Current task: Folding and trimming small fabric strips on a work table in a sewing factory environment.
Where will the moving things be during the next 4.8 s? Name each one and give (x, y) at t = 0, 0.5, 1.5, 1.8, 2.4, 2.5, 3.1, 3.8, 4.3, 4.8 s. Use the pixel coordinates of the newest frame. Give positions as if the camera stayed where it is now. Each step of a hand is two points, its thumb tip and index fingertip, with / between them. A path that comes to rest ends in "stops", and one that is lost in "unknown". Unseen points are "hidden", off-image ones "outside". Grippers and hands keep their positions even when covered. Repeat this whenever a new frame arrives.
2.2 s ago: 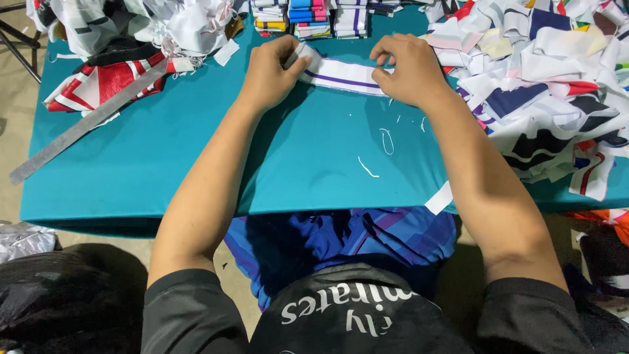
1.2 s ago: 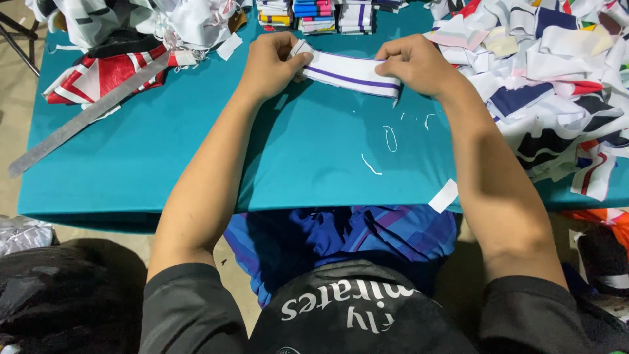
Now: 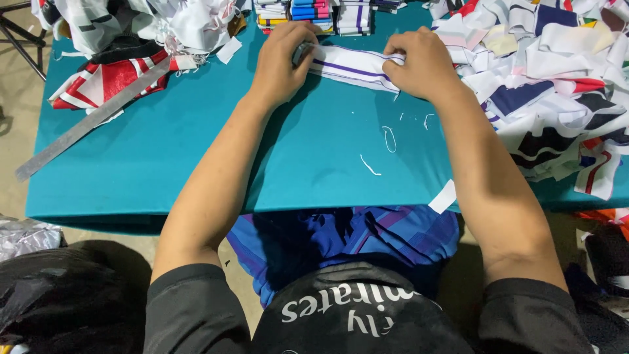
white fabric strip with purple stripe: (351, 68) (351, 70) (351, 68) (351, 61) (352, 61) (351, 64) (353, 73) (357, 69) (367, 75) (360, 81)
left hand: (311, 51)/(314, 46) (306, 61)/(310, 49) (314, 71)/(322, 64) (314, 63)/(324, 57) (314, 68)/(328, 57) (318, 74)/(333, 53) (330, 72)/(336, 57) (320, 81)/(338, 52) (332, 90)/(345, 89) (329, 86)/(340, 92)
right hand: (390, 63)/(385, 57) (392, 65)/(393, 55) (390, 61)/(388, 56) (393, 53)/(389, 52) (390, 56)/(382, 50) (389, 57)/(379, 49) (402, 53)/(386, 48) (401, 52)/(388, 46) (411, 43)/(408, 26) (403, 42)/(403, 34)

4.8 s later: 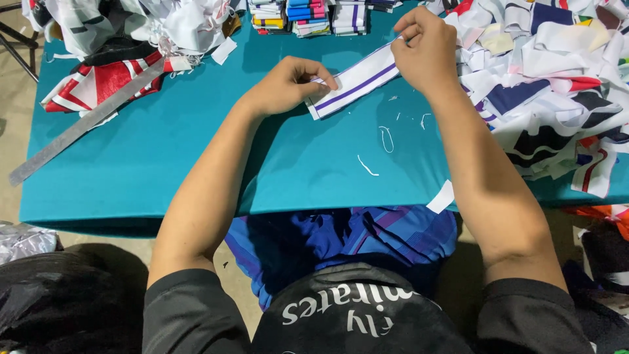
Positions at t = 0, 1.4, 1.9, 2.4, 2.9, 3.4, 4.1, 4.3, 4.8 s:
white fabric strip with purple stripe: (356, 81) (335, 97) (341, 87) (340, 86) (339, 80) (338, 75) (338, 72) (338, 72) (347, 72)
left hand: (325, 86)/(336, 92) (340, 88)/(334, 99) (334, 79)/(340, 83) (330, 78)/(339, 78) (328, 82)/(329, 81) (321, 80)/(322, 75) (322, 77)/(323, 68) (322, 82)/(335, 51) (323, 77)/(343, 61)
right hand: (399, 41)/(398, 33) (348, 90)/(334, 70) (344, 89)/(355, 78) (344, 86)/(350, 76) (344, 91)/(348, 82) (348, 86)/(355, 75) (353, 82)/(356, 65) (353, 81)/(357, 66) (354, 80)/(354, 55)

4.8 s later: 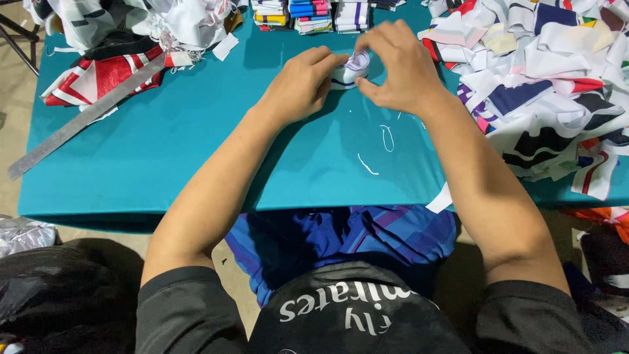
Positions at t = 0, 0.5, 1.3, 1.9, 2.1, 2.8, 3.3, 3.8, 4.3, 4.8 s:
white fabric strip with purple stripe: (350, 71) (352, 75) (345, 72) (352, 68) (356, 72) (349, 77) (344, 72) (337, 72) (352, 71) (348, 79)
left hand: (326, 75)/(346, 59) (334, 79)/(342, 72) (337, 77)/(343, 65) (337, 74)/(347, 56) (333, 76)/(347, 64) (344, 73)/(343, 79) (342, 71)/(341, 77) (337, 60)/(343, 67) (342, 72)/(346, 35) (334, 70)/(347, 59)
right hand: (357, 79)/(357, 53) (358, 76)/(348, 61) (370, 64)/(355, 60) (372, 57)/(366, 55) (362, 75)/(348, 45) (355, 57)/(356, 58) (345, 67)/(343, 48) (343, 62)/(345, 66) (352, 70)/(349, 63) (347, 84)/(347, 65)

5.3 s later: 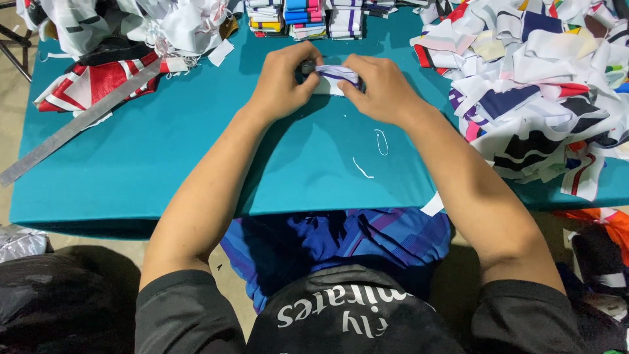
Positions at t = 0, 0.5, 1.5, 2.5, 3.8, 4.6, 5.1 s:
left hand: (314, 74)/(320, 69) (339, 73)/(332, 83) (326, 66)/(324, 63) (327, 64)/(333, 63) (333, 63)/(330, 63) (337, 77)/(332, 74) (339, 75)/(333, 71)
right hand: (341, 83)/(345, 77) (339, 73)/(344, 72) (343, 66)/(338, 61) (347, 63)/(339, 63) (337, 70)/(336, 65) (333, 79)/(341, 75) (336, 84)/(343, 69)

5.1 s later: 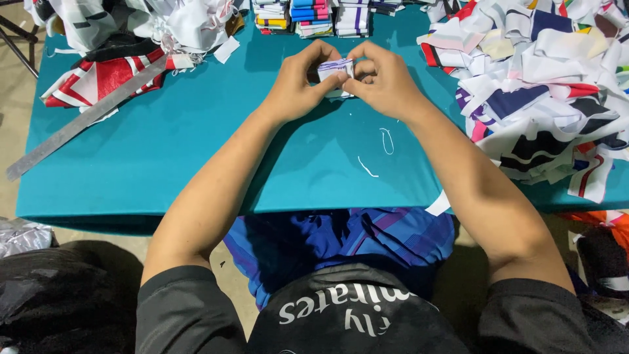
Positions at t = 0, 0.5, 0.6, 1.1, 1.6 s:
white fabric strip with purple stripe: (336, 75) (355, 60) (349, 65) (343, 66) (337, 63)
left hand: (344, 73)/(338, 69) (337, 68)/(331, 47) (343, 72)/(339, 49) (338, 66)/(331, 59) (328, 60)/(329, 57)
right hand: (341, 83)/(347, 67) (358, 59)/(371, 64) (353, 64)/(361, 67) (347, 66)/(358, 68) (343, 65)/(347, 47)

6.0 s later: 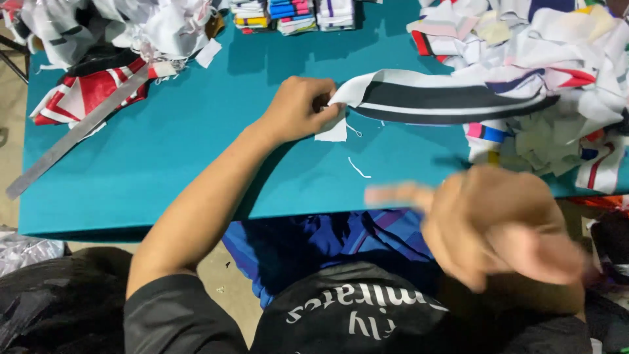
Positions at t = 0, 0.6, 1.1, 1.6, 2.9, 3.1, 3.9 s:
black and white fabric strip: (432, 98) (421, 96) (365, 90) (318, 73) (318, 73) (321, 74) (320, 82)
left hand: (340, 108)/(328, 113) (322, 82)/(331, 84) (295, 73)/(281, 89) (323, 76)/(318, 47) (321, 84)/(320, 43) (313, 79)/(325, 67) (285, 67)/(287, 83)
right hand: (513, 267)/(484, 292) (355, 226)/(346, 234) (325, 94)/(325, 71) (315, 75)/(321, 90) (341, 65)/(341, 61) (339, 73)/(337, 71) (355, 65)/(349, 48)

